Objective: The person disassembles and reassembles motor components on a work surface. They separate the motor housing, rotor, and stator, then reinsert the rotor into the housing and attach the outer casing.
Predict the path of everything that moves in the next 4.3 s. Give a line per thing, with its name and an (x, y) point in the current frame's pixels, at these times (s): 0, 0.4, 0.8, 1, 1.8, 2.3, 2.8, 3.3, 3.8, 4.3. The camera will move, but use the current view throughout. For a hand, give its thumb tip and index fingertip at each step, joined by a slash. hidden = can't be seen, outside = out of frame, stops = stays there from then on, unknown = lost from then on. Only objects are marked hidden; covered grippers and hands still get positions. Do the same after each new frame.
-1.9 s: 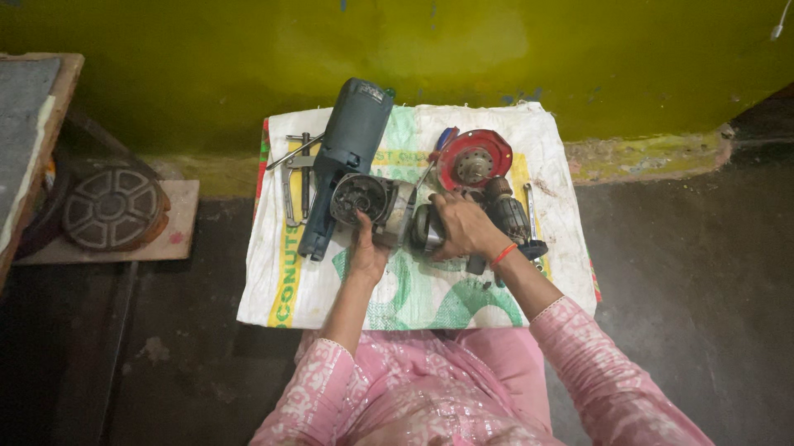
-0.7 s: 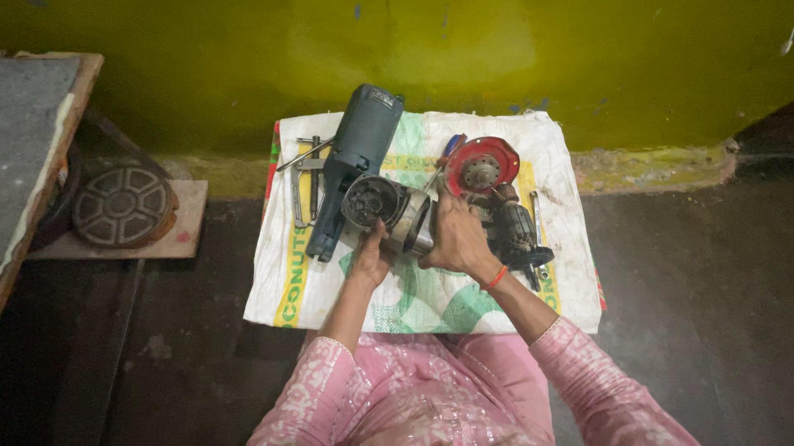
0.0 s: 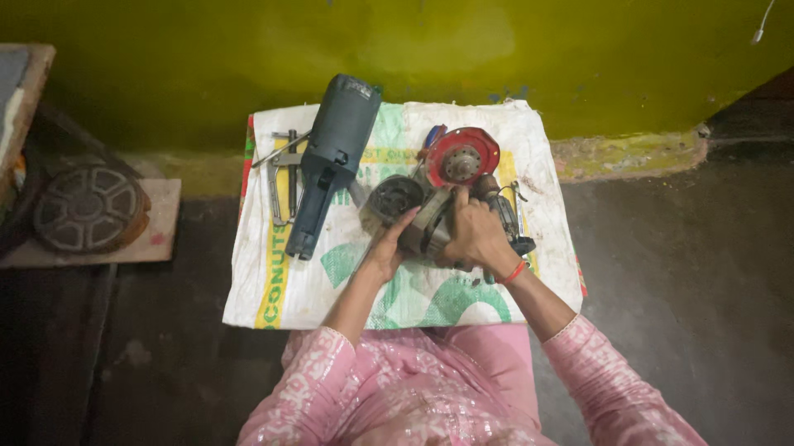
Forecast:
grey metal gear housing: (402, 208) (400, 213) (390, 225) (385, 229) (378, 225) (380, 228) (389, 201) stops
steel motor stator with coils: (437, 232) (437, 236) (430, 237) (424, 244) (420, 244) (429, 253) (424, 236) (425, 252) (432, 256) (435, 263)
left hand: (410, 215)/(419, 209) (410, 209)/(405, 208) (394, 220)/(383, 243) (388, 225)/(360, 235) (406, 269)/(386, 201) (390, 265)/(411, 234) (381, 235)/(402, 205) (435, 265)/(419, 243) (446, 277)/(421, 242) (437, 287)/(413, 247)
right hand: (443, 260)/(464, 193) (447, 257)/(467, 199) (441, 259)/(462, 192) (429, 273)/(450, 198) (425, 260)/(439, 192) (428, 291)/(446, 206) (419, 275)/(448, 200) (421, 275)/(449, 216) (428, 291)/(459, 224) (457, 284)/(467, 264)

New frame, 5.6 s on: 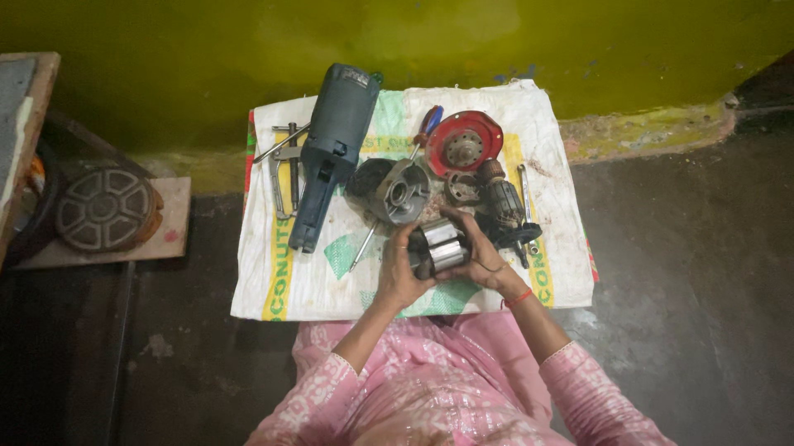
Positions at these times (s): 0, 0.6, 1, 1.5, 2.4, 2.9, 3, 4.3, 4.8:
grey metal gear housing: (392, 190) (392, 190) (387, 192) (397, 178) (395, 158) (383, 156) stops
steel motor stator with coils: (438, 247) (440, 244) (441, 243) (444, 241) (445, 244) (431, 231) (426, 218) stops
left hand: (444, 276)/(412, 224) (405, 253)/(377, 218) (391, 219)/(356, 196) (394, 214)/(361, 172) (371, 153)/(369, 138) (407, 223)/(388, 188) (429, 260)/(404, 194) (429, 242)/(409, 185) (425, 243)/(408, 187)
right hand: (439, 282)/(443, 210) (433, 276)/(447, 215) (434, 275)/(458, 212) (435, 273)/(468, 207) (435, 275)/(473, 212) (422, 257)/(447, 203) (422, 244)/(437, 192) (416, 243)/(444, 188) (572, 188)/(506, 145)

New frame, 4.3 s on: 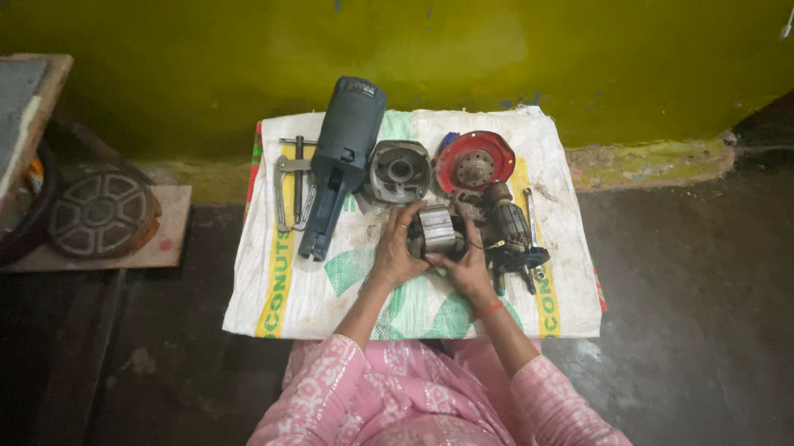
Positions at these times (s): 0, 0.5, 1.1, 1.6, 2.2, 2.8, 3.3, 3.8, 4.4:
motor rotor with black fan: (510, 225) (510, 225) (510, 225) (510, 225) (510, 225) (506, 222) (506, 229) (506, 242) (485, 240)
right hand: (426, 259)/(455, 205) (589, 209)/(522, 164) (607, 212)/(537, 168) (647, 224)/(592, 163) (548, 201)/(527, 198) (485, 235)/(518, 222) (503, 244)/(523, 229) (521, 268)/(512, 227) (500, 255)/(488, 220)

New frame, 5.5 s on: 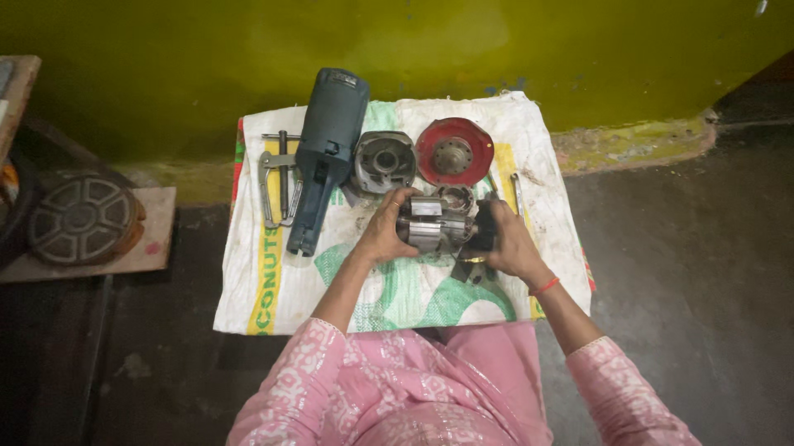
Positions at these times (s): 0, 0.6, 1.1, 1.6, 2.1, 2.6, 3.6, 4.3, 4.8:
motor rotor with black fan: (460, 227) (457, 218) (460, 224) (452, 221) (435, 224) (444, 221) hidden hidden hidden
right hand: (467, 251)/(482, 202) (461, 237)/(464, 185) (451, 262)/(451, 182) (447, 251)/(438, 196) (435, 257)/(427, 188) (431, 254)/(433, 200) (431, 260)/(437, 203) (431, 262)/(428, 197) (432, 258)/(427, 201)

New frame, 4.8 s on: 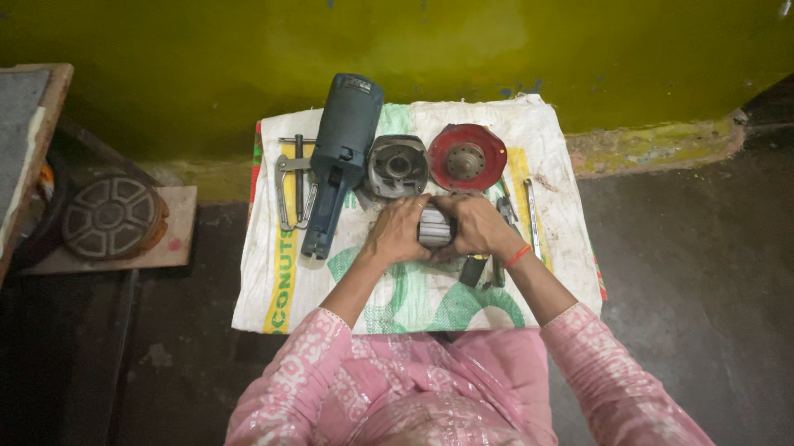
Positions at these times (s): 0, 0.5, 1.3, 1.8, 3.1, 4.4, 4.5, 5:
right hand: (438, 261)/(433, 204) (436, 264)/(428, 203) (448, 257)/(452, 188) (449, 259)/(465, 193) (470, 255)/(470, 200) (465, 251)/(469, 185) (491, 217)/(488, 165) (566, 187)/(497, 165)

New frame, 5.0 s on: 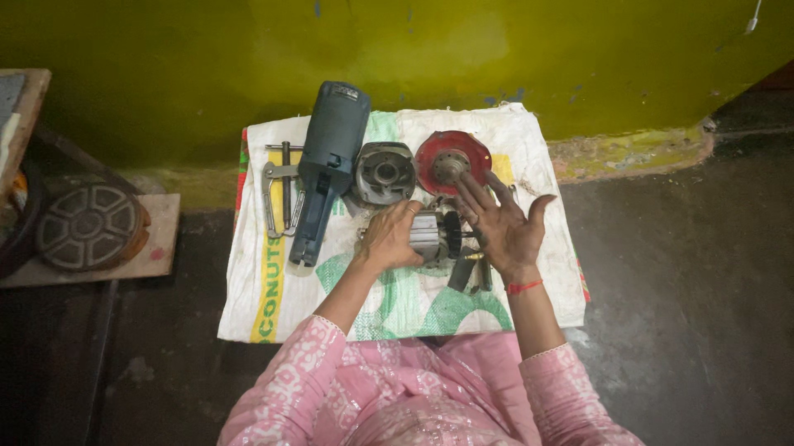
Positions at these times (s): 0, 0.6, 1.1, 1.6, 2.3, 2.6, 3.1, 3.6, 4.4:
motor rotor with black fan: (450, 234) (447, 234) (442, 234) (428, 235) (408, 236) (399, 237) (400, 239) (398, 237) (398, 232)
left hand: (419, 257)/(419, 208) (417, 258)/(412, 209) (416, 256)/(412, 212) (418, 256)/(413, 196) (411, 266)/(396, 199) (400, 277)/(367, 206) (411, 283)/(352, 230) (423, 280)/(371, 250) (376, 217)/(357, 201)
right hand: (552, 192)/(484, 170) (507, 179)/(500, 163) (435, 253)/(431, 193) (427, 260)/(421, 213) (420, 262)/(421, 217) (425, 261)/(422, 220) (427, 263)/(427, 223) (426, 261)/(424, 218) (422, 257)/(427, 217)

